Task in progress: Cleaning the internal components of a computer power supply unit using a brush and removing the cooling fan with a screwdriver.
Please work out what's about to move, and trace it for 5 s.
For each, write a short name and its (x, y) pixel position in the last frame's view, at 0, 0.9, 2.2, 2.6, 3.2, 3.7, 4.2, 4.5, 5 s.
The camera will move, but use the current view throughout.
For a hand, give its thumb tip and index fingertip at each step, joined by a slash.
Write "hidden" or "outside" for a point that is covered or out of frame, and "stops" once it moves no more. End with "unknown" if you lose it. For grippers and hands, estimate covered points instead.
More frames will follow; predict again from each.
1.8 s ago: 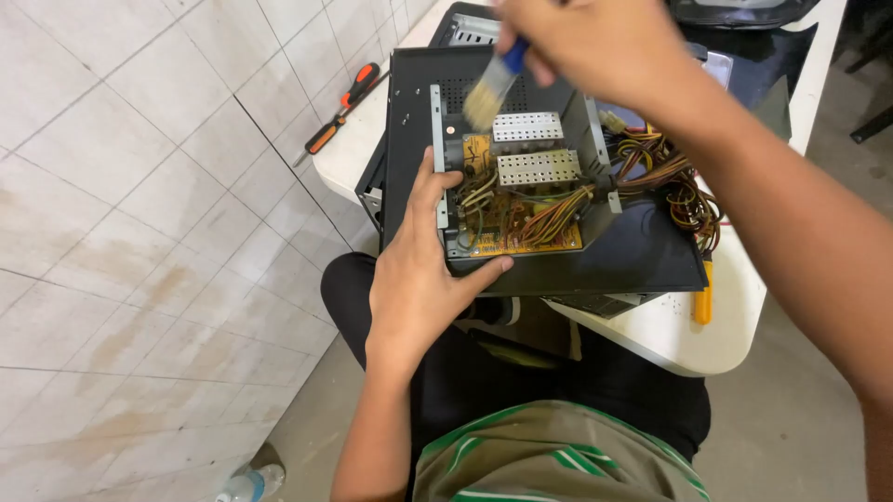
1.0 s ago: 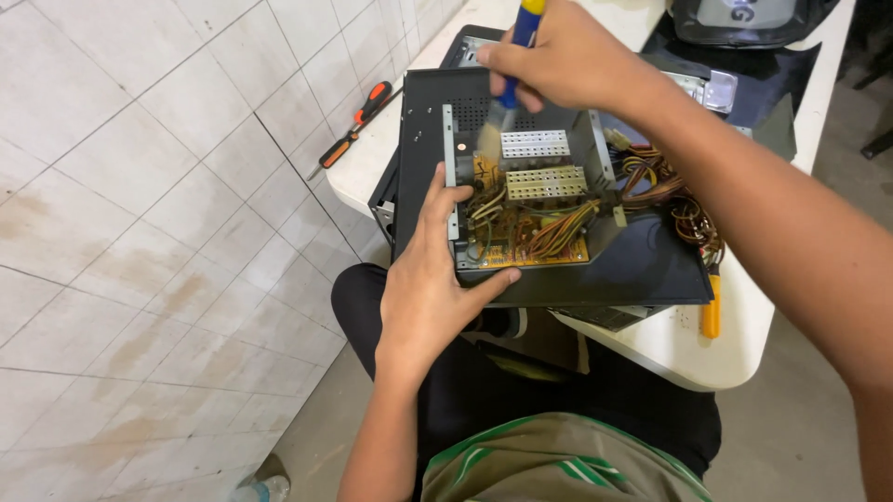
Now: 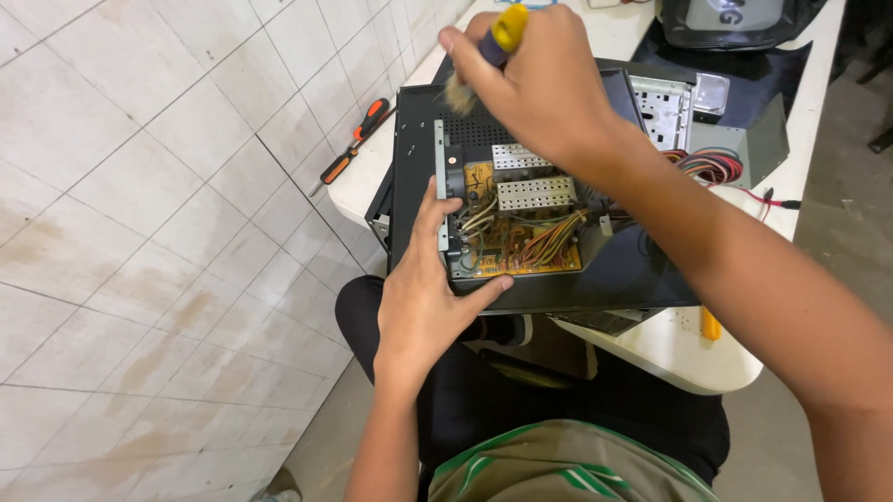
blue and yellow paintbrush: (490, 50) (501, 115) (600, 194) (566, 292) (635, 334) (634, 338) (651, 346) (660, 350) (740, 198)
right hand: (446, 35)/(462, 86) (467, 117)/(469, 150) (556, 152)/(549, 210) (558, 271)/(531, 292) (621, 306)/(599, 323) (626, 316)/(595, 324) (654, 325)/(615, 338) (665, 327)/(627, 344) (716, 147)/(668, 195)

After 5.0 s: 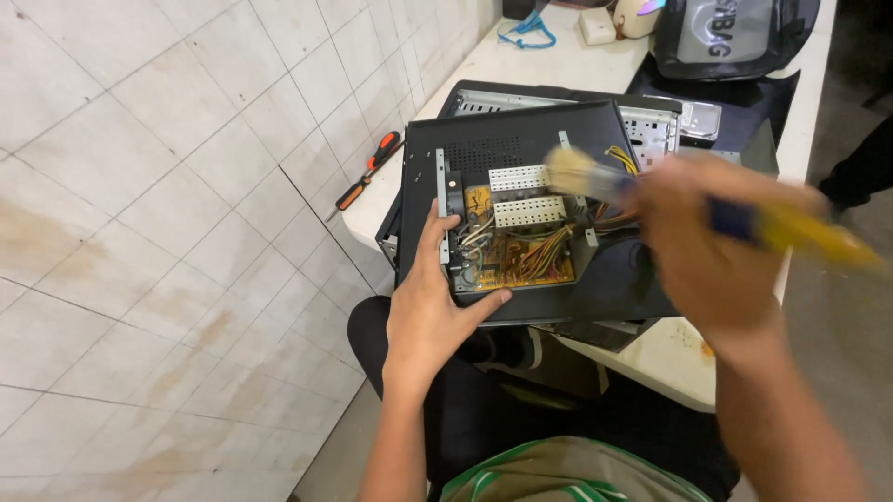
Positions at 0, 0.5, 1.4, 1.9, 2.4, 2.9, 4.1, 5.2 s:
blue and yellow paintbrush: (695, 209) (489, 145) (520, 138) (533, 117) (490, 98) (522, 128) (529, 139) (480, 123)
right hand: (669, 166)/(635, 209) (482, 149)/(519, 168) (497, 168)/(516, 172) (518, 141)/(597, 102) (458, 129)/(477, 122) (491, 149)/(495, 151) (497, 161)/(512, 166) (451, 122)/(481, 148)

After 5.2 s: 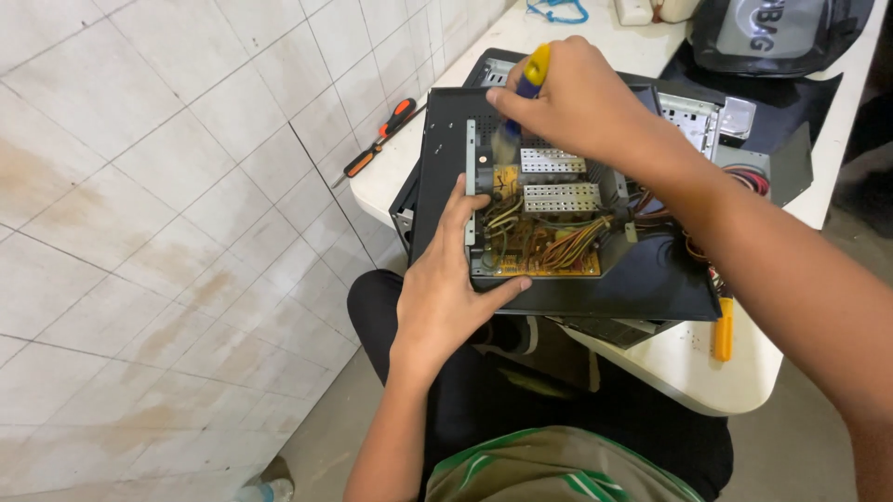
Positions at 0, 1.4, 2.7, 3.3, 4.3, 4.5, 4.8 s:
blue and yellow paintbrush: (523, 95) (569, 79) (494, 133) (582, 85) (548, 98) (528, 108) (544, 101)
right hand: (491, 91)/(520, 124) (568, 89)/(605, 111) (490, 122)/(465, 128) (593, 66)/(554, 79) (544, 77)/(525, 109) (519, 90)/(509, 116) (541, 76)/(529, 109)

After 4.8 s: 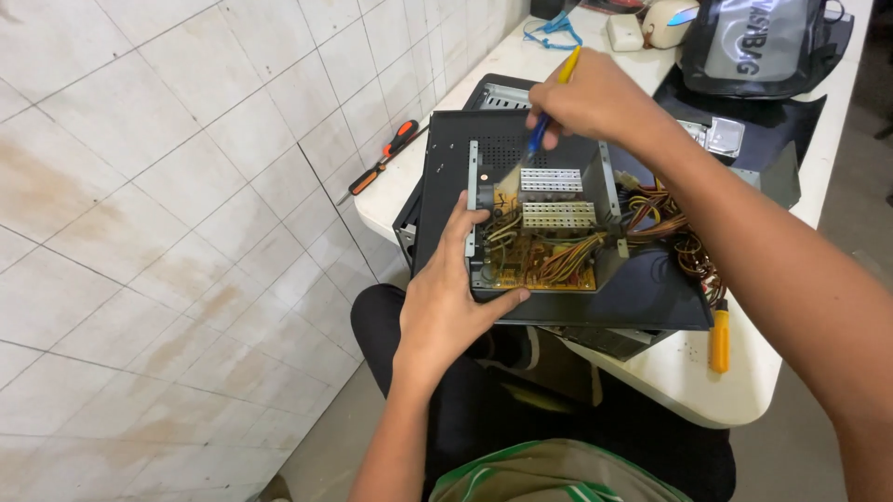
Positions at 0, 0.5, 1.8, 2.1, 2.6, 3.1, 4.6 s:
blue and yellow paintbrush: (541, 123) (534, 121) (637, 126) (645, 96) (750, 148) (751, 167) (820, 112)
left hand: (527, 294)/(485, 218) (527, 295)/(485, 218) (531, 295)/(487, 221) (531, 295)/(484, 219) (559, 174)/(556, 137) (577, 197)/(553, 169) (579, 196)/(545, 178)
right hand: (538, 100)/(528, 130) (527, 99)/(518, 133) (615, 94)/(602, 133) (630, 62)/(622, 105) (695, 115)/(730, 159) (701, 137)/(723, 175) (863, 33)/(797, 98)

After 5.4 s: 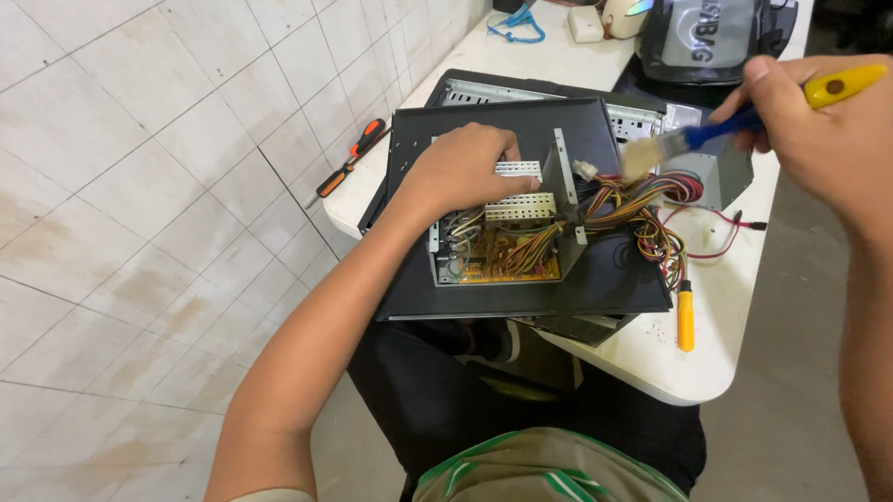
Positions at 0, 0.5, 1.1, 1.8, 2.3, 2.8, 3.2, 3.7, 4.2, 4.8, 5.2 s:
blue and yellow paintbrush: (746, 120) (832, 178) (778, 245) (775, 260) (779, 231) (805, 230) (790, 216) (753, 234) (751, 255) (735, 271) (704, 309)
right hand: (752, 56)/(720, 114) outside/(823, 174) (818, 231)/(769, 244) (811, 212)/(756, 247) (819, 199)/(782, 228) (849, 196)/(794, 220) (826, 186)/(780, 211) (804, 201)/(751, 220) (808, 216)/(739, 235) (784, 238)/(728, 255) (734, 267)/(693, 298)

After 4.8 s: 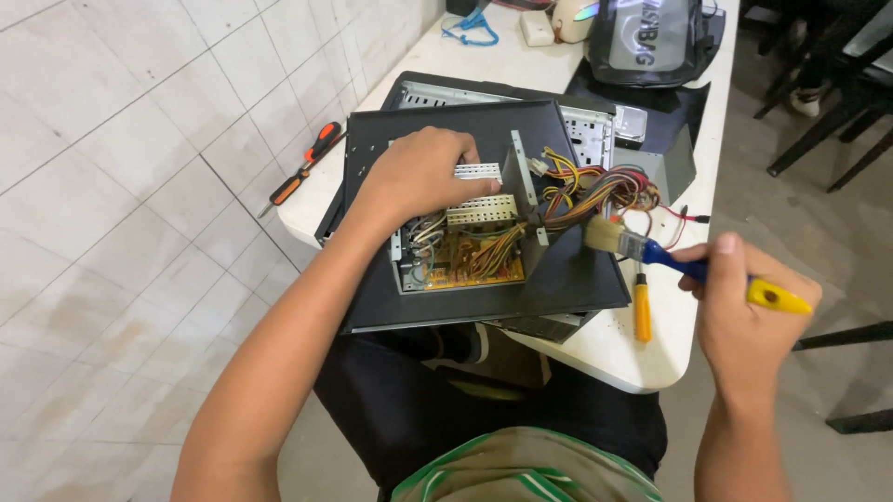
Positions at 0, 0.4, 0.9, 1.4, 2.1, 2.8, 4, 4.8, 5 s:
blue and yellow paintbrush: (691, 266) (665, 305) (740, 287) (505, 323) (764, 312) (543, 329) (608, 326) (500, 318) (568, 337)
right hand: (733, 233)/(683, 252) (690, 263)/(654, 294) (765, 239)/(726, 271) (489, 307)/(488, 338) (793, 265)/(737, 294) (550, 309)/(537, 334) (641, 311)/(604, 318) (515, 317)/(494, 322) (588, 325)/(561, 344)

